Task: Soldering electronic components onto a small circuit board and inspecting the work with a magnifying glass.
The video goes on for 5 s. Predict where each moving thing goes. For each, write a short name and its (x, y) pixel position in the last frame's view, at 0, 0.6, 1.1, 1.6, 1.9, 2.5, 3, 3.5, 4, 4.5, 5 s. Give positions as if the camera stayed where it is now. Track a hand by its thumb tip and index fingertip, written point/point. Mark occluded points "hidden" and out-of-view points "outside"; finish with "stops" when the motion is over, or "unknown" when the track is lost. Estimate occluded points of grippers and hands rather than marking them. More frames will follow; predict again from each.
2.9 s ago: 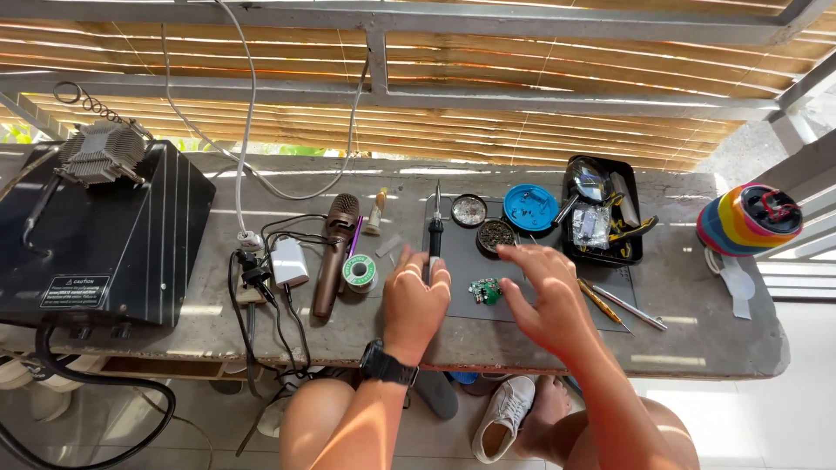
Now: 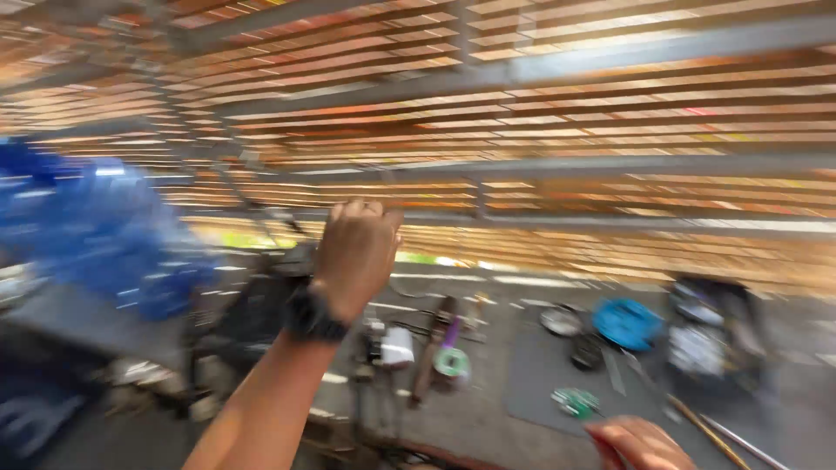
black magnifying glass: (696, 304) (696, 304) (692, 308) (628, 312) (603, 351) (600, 403) (625, 430) (625, 434) (627, 422) (610, 399) (615, 396)
small green circuit board: (575, 402) (575, 402) (575, 402) (575, 402) (575, 402) (575, 402) (575, 402) (590, 429) (589, 387) (577, 368) (586, 378)
left hand: (394, 238)/(388, 234) (610, 377)/(612, 379) (596, 384)/(600, 376) (580, 371)/(588, 357) (582, 392)/(589, 398) (550, 418)/(560, 430) (567, 398)/(575, 401) (596, 454)/(580, 422) (591, 407)/(579, 380) (577, 387)/(569, 359) (580, 396)/(577, 365)
right hand: (605, 451)/(610, 430) (680, 366)/(676, 349) (655, 336)/(651, 332) (590, 391)/(593, 379) (563, 441)/(581, 444) (597, 462)/(610, 374) outside/(643, 398) outside/(647, 402) (594, 469)/(659, 388) (585, 448)/(637, 365) (590, 447)/(645, 363)

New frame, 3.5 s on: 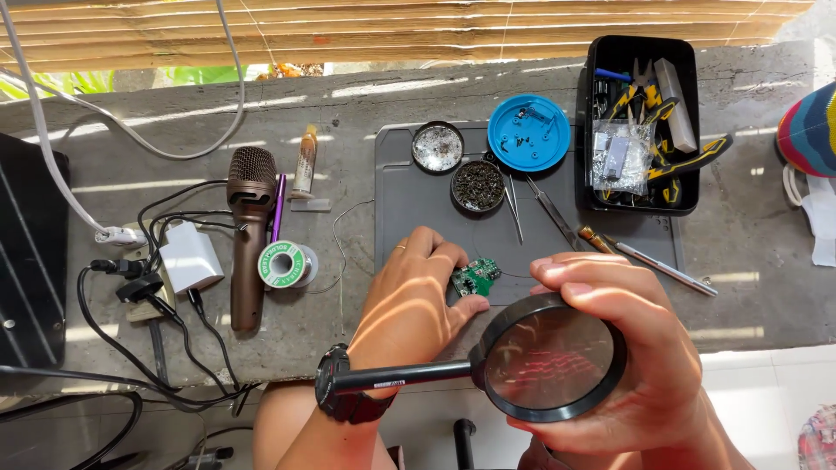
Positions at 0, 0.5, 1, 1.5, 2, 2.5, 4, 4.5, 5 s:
black magnifying glass: (546, 359) (551, 346) (521, 308) (529, 300) (521, 299) (519, 300) (521, 297) (521, 294) (520, 284)
small green circuit board: (475, 277) (476, 247) (459, 225) (474, 242) (477, 244) (475, 245) (476, 246) (482, 248) (483, 250)
left hand: (483, 305)/(463, 270) (480, 272)/(463, 240) (460, 252)/(446, 214) (466, 266)/(460, 229) (468, 283)/(464, 233) (466, 287)/(464, 235) (471, 282)/(469, 239) (491, 293)/(470, 249) (490, 289)/(465, 261)
right hand: (505, 412)/(579, 296) (497, 402)/(606, 282) (482, 375)/(570, 243) (490, 375)/(581, 235) (485, 374)/(569, 235) (481, 370)/(561, 230) (477, 363)/(568, 236) (475, 352)/(567, 228) (473, 345)/(565, 216)

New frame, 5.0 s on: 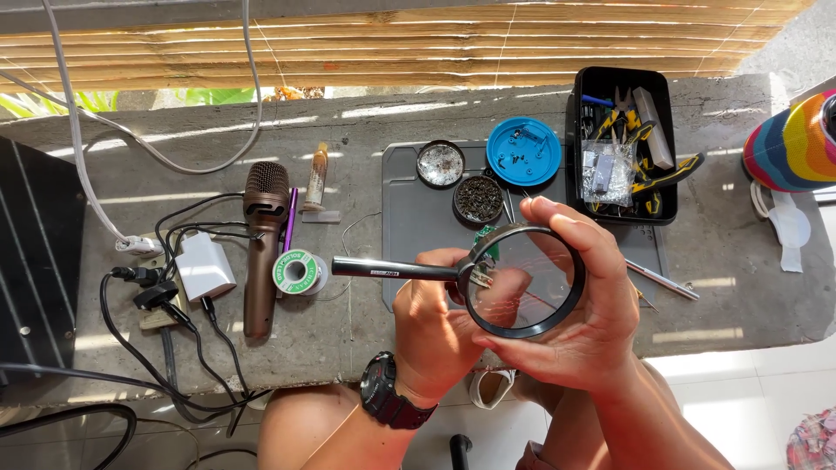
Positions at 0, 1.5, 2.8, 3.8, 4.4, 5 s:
left hand: (491, 292)/(468, 266) (498, 318)/(470, 276) (496, 292)/(483, 278) (495, 287)/(492, 273) (494, 287)/(495, 275) (525, 294)/(507, 291)

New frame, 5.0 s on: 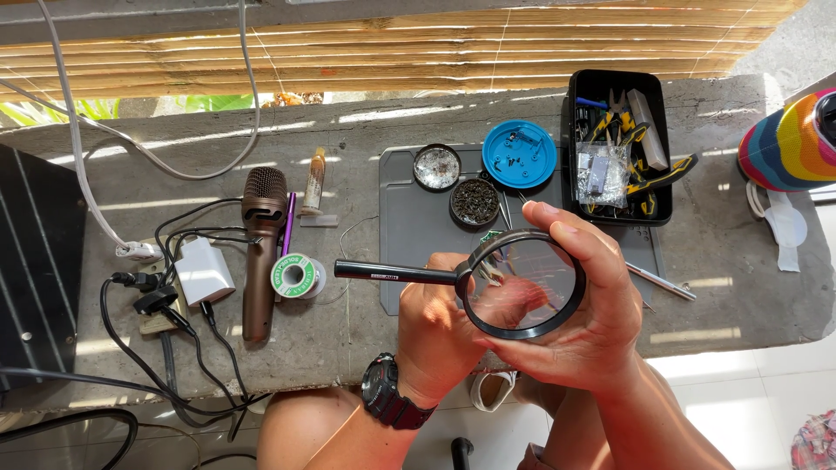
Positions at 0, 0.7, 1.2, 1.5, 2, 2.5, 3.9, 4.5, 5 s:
black magnifying glass: (522, 285) (521, 285) (521, 285) (522, 285) (522, 286) (522, 285) (520, 283) (643, 224) (734, 236)
small green circuit board: (491, 257) (491, 257) (491, 258) (491, 258) (491, 259) (493, 261) (493, 261) (451, 280) (459, 282)
left hand: (521, 296)/(503, 293) (491, 293)/(472, 293) (497, 292)/(474, 290) (499, 293)/(478, 285) (503, 290)/(483, 280) (488, 290)/(480, 275) (519, 294)/(483, 278) (454, 299)/(445, 269) (459, 306)/(450, 259)
right hand: (476, 331)/(561, 227) (478, 328)/(560, 230) (479, 323)/(561, 228) (480, 319)/(563, 228) (480, 322)/(563, 230) (480, 318)/(562, 229) (480, 323)/(561, 229) (604, 261)/(673, 187) (684, 261)/(780, 210)

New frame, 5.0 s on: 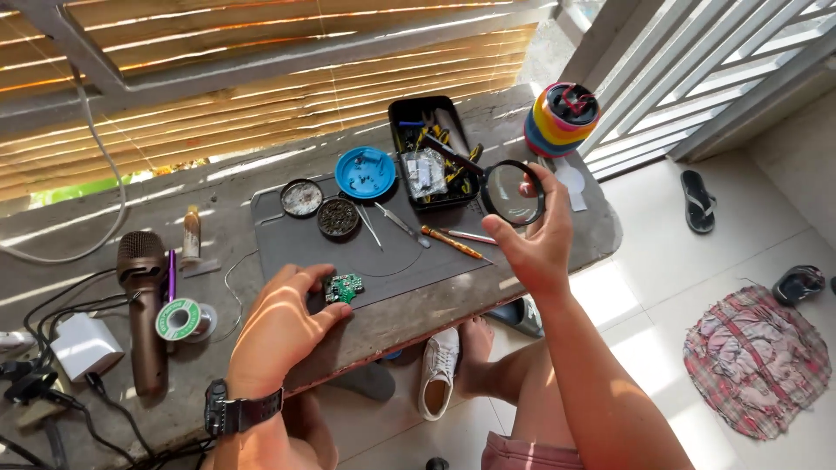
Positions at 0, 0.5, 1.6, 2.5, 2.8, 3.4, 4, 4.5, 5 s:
black magnifying glass: (512, 192) (542, 170) (499, 182) (509, 191) stops
metal tweezers: (370, 226) (370, 226) (370, 226) (370, 226) (370, 226) (370, 226) (370, 226) (389, 255) (358, 262)
amber flux syringe: (192, 235) (192, 235) (192, 235) (192, 235) (192, 235) (192, 235) (192, 235) (192, 235) (199, 214)
left hand: (346, 308)/(333, 272) (350, 309)/(332, 271) (374, 289)/(352, 259) (347, 277)/(339, 264) (339, 289)/(335, 281) (326, 305)/(325, 301) (330, 296)/(330, 295) (153, 245)/(151, 248) (187, 215)/(176, 227)
right hand: (488, 218)/(534, 168) (514, 182)/(572, 160) (471, 191)/(529, 185) (459, 196)/(463, 186) (392, 246)/(394, 238) (392, 231)/(394, 221) (373, 240)/(378, 224) (411, 226)/(400, 212) (377, 231)/(369, 228)

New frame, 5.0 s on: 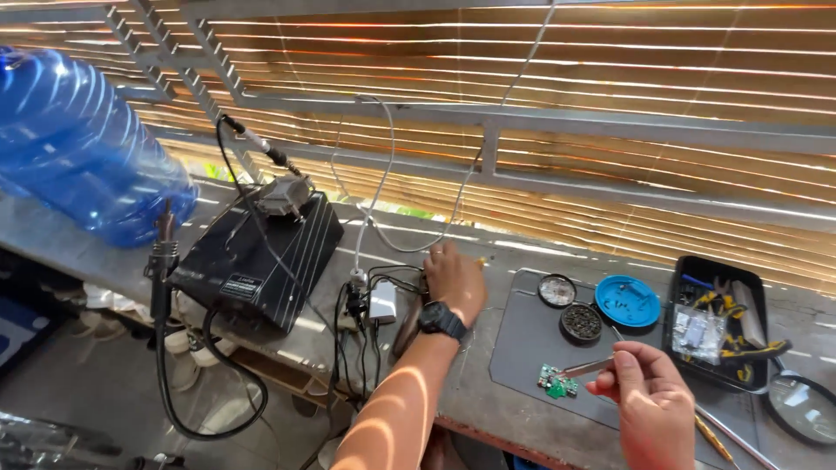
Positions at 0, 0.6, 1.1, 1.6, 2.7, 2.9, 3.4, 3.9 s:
metal tweezers: (590, 368) (605, 367) (606, 375) (606, 366) (599, 368) (599, 369) (604, 371) (619, 395)
amber flux syringe: (481, 262) (487, 272) (529, 345) (552, 366) (554, 364) (554, 364) (539, 347) (514, 329)
left hand: (475, 259)/(461, 263) (476, 283)/(486, 271) (518, 355)/(538, 344) (550, 370)/(565, 367) (552, 369)/(566, 364) (552, 370)/(566, 364) (539, 355)/(543, 350) (516, 339)/(511, 320)
right hand: (623, 354)/(615, 347) (645, 360)/(636, 363) (632, 383)/(625, 377) (617, 379)/(614, 370) (614, 381)/(608, 372) (613, 380)/(607, 373) (623, 384)/(615, 378) (634, 406)/(631, 396)

